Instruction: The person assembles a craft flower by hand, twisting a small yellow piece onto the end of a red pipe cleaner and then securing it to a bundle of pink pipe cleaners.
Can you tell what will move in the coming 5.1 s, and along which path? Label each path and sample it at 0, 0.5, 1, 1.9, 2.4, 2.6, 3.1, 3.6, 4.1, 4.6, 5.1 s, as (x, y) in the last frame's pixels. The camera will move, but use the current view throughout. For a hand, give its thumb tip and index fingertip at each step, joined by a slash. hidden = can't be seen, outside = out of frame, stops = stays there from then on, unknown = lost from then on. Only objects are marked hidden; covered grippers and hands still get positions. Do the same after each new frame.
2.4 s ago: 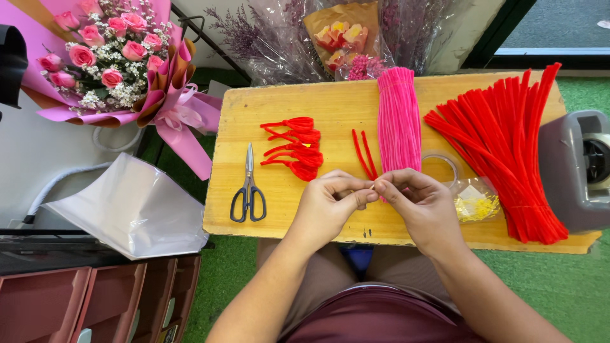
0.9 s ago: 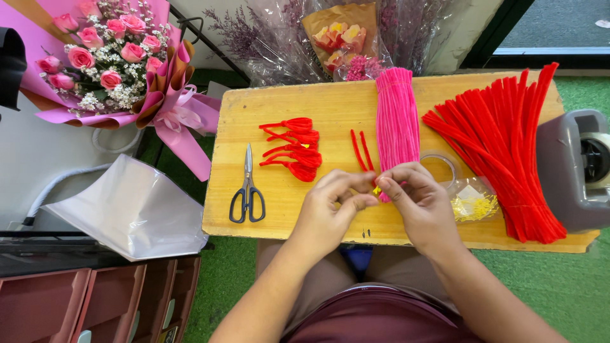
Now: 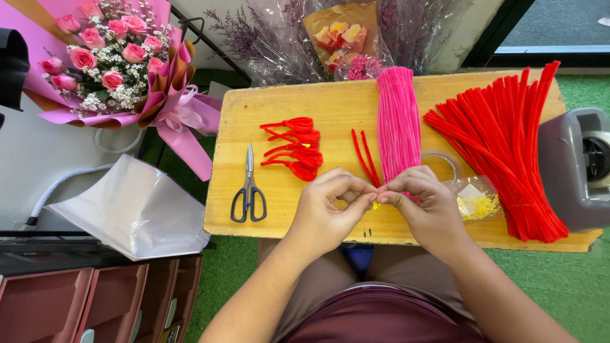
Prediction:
small yellow stamen bunch: (375, 204) (374, 198) (373, 193) (410, 180) (371, 180) (364, 188) (355, 192) (372, 194) (374, 196) (376, 194) (372, 197)
short red pipe cleaner: (360, 156) (360, 156) (360, 156) (364, 174) (351, 182) (335, 181) (342, 188) (356, 182) (359, 188) (360, 184) (363, 179)
left hand: (375, 197)/(374, 193) (365, 188)/(366, 183) (369, 188)/(370, 182) (350, 157)/(354, 156) (334, 174)/(336, 172) (326, 178)/(323, 179) (334, 185)/(334, 185) (350, 182)/(348, 168) (349, 185)/(345, 178) (352, 182)/(346, 179) (358, 182)/(357, 174)
right hand: (379, 194)/(381, 197) (372, 195)/(370, 194) (372, 197)/(370, 194) (405, 186)/(406, 182) (370, 185)/(370, 182) (366, 194)/(368, 191) (356, 196)/(357, 194) (374, 201)/(372, 199) (372, 207)/(371, 204) stops

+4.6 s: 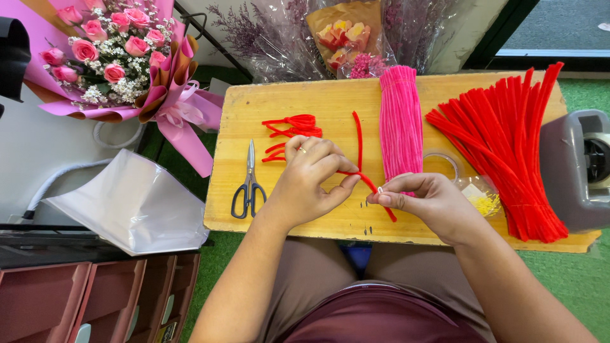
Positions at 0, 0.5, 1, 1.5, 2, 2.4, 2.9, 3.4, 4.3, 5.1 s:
small yellow stamen bunch: (379, 191) (375, 194) (380, 208) (397, 180) (398, 185) (398, 186) (400, 185) (398, 184) (400, 185) (393, 191)
short red pipe cleaner: (365, 179) (369, 174) (359, 194) (382, 191) (387, 195) stops
left hand: (357, 178)/(351, 175) (363, 177)/(363, 170) (361, 197)/(372, 189) (366, 203)/(367, 198) (374, 207)/(373, 207) (377, 209)/(371, 214) (378, 213)/(368, 221) (378, 210)/(367, 219) (374, 210)/(360, 222) (382, 210)/(365, 222)
right hand: (376, 202)/(374, 198) (373, 201)/(373, 199) (383, 219)/(378, 222) (391, 191)/(394, 190) (392, 195)/(397, 193) (396, 191)/(403, 197) (397, 188)/(402, 192) (397, 187)/(403, 199) (400, 184)/(405, 191) (394, 192)/(399, 200)

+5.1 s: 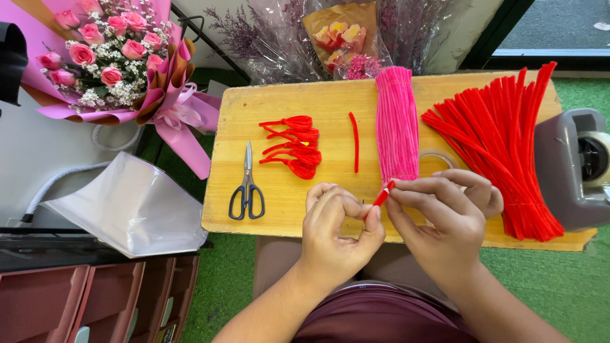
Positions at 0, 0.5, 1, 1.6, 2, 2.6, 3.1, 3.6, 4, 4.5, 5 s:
small yellow stamen bunch: (387, 190) (392, 185) (389, 188) (388, 189) (387, 189) (376, 199) (376, 201) hidden hidden hidden (382, 191)
short red pipe cleaner: (381, 197) (392, 185) (390, 183) (386, 178) (383, 176) (370, 199) (369, 202) (359, 196) (351, 190) (379, 196) (361, 195)
left hand: (375, 208)/(359, 220) (388, 213)/(379, 188) (378, 201)/(380, 197) (383, 195)/(375, 197) (385, 193)/(376, 192) (371, 207)/(368, 191) (377, 211)/(371, 198) (379, 199)/(371, 199) (376, 195)/(372, 195) stops

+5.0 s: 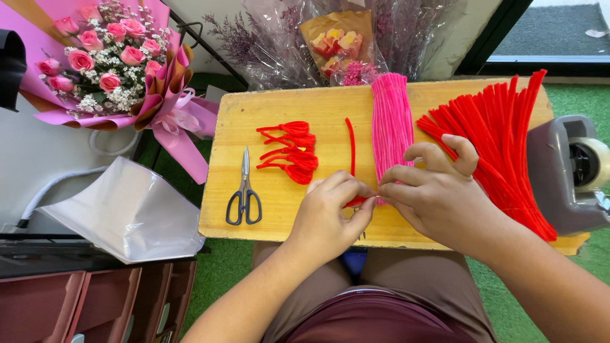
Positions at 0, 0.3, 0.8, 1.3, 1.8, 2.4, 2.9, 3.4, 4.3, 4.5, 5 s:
small yellow stamen bunch: (377, 197) (378, 197) (376, 154) (397, 182) hidden hidden hidden hidden hidden hidden hidden
short red pipe cleaner: (356, 201) (351, 192) (342, 177) (350, 194) (351, 212) (352, 231) (352, 236) (353, 238) (353, 210) (365, 209) (372, 204)
left hand: (373, 200)/(371, 198) (371, 199)/(368, 206) (363, 164)/(363, 164) (383, 188)/(382, 185) (372, 209)/(366, 213) (368, 222)/(363, 224) (360, 228)/(365, 224) (360, 231)/(362, 227) (369, 196)/(372, 195) (370, 196)/(374, 188) (369, 202)/(373, 194)
right hand: (390, 188)/(387, 197) (391, 189)/(386, 199) (398, 165)/(416, 140) (386, 197)/(381, 176) (381, 213)/(379, 206) (377, 218)/(375, 214) (377, 220)/(370, 218) (376, 220)/(373, 221) (381, 192)/(384, 189) stops

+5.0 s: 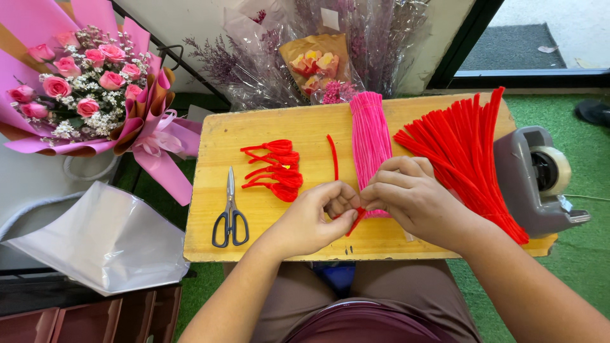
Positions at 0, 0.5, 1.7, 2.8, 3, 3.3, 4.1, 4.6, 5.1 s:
small yellow stamen bunch: hidden hidden hidden (365, 198) (355, 184) (364, 193) (371, 191) (357, 210) (356, 212)
short red pipe cleaner: (356, 219) (360, 213) (361, 220) (359, 226) (360, 216) (362, 220) (364, 218) (356, 229) (357, 232)
left hand: (354, 218)/(357, 209) (356, 214)/(357, 203) (353, 204)/(361, 198) (358, 210)/(357, 201) (353, 196)/(352, 189) (360, 207)/(356, 199) (361, 213)/(356, 202) (356, 217)/(361, 201) (358, 221)/(359, 209)
right hand: (366, 207)/(366, 205) (367, 206)/(368, 203) (370, 206)/(367, 203) (368, 206)/(363, 178) (364, 202)/(358, 187) (369, 202)/(367, 196) (372, 195)/(365, 194) (359, 215)/(357, 223) (361, 219)/(358, 229)

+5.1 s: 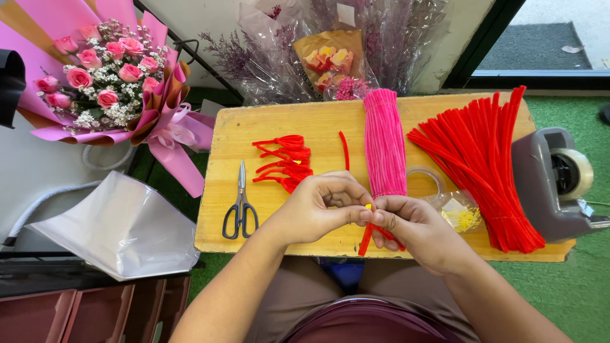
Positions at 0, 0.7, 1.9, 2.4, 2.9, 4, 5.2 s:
small yellow stamen bunch: (368, 207) (370, 195) (365, 208) (368, 205) (360, 198) (355, 201) (350, 200)
short red pipe cleaner: (369, 228) (373, 225) (374, 233) (379, 231) (377, 229) (371, 197) (362, 216)
left hand: (370, 216)/(372, 204) (371, 200)/(373, 194) (372, 217)/(372, 208) (376, 209)/(378, 207) (369, 202)/(371, 204) (363, 203)/(361, 206) (361, 206)/(359, 204)
right hand: (373, 215)/(370, 225) (376, 209)/(373, 211) (376, 233)/(375, 230) (373, 226)/(368, 224) (377, 215)/(380, 217) (370, 219)/(373, 208) (361, 218)/(360, 209)

